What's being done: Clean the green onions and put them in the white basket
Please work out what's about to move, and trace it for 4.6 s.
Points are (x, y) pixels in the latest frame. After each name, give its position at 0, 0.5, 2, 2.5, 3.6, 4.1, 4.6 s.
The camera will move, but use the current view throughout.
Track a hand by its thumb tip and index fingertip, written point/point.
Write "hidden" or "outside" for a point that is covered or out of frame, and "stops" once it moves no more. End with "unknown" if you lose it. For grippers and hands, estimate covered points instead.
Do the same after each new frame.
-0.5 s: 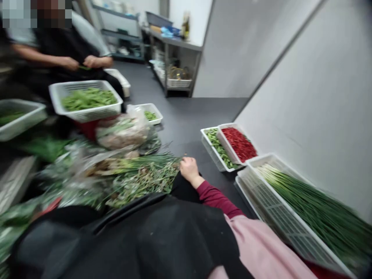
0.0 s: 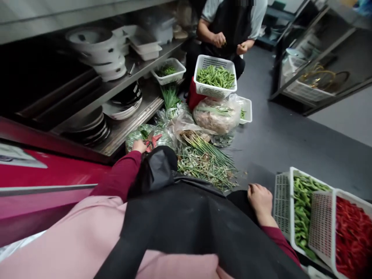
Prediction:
black-handled scissors: (148, 143) (152, 139) (187, 121) (198, 126) (193, 149) (195, 147) (209, 142)
bunch of green onions with roots: (203, 146) (205, 143) (207, 134) (240, 139) (210, 164) (213, 166) (215, 167)
right hand: (249, 186)/(248, 186) (197, 147)/(193, 145) (209, 134)/(208, 130) (237, 136)/(235, 129) (207, 165)/(206, 159) (208, 159)/(207, 156) (206, 169)/(203, 164)

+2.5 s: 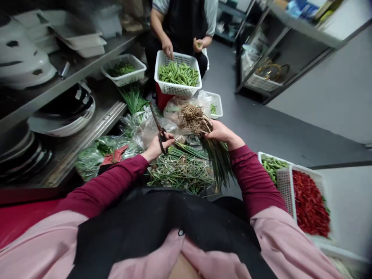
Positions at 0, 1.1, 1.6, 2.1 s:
black-handled scissors: (159, 132) (146, 165) (149, 162) (161, 155)
bunch of green onions with roots: (208, 138) (177, 171) (180, 172) (183, 174)
left hand: (175, 140)/(170, 138) (160, 167)/(172, 158) (159, 154)/(169, 149) (181, 187)/(189, 165)
right hand: (204, 136)/(201, 129) (170, 178)/(169, 171) (169, 172)/(171, 167) (167, 184)/(167, 177)

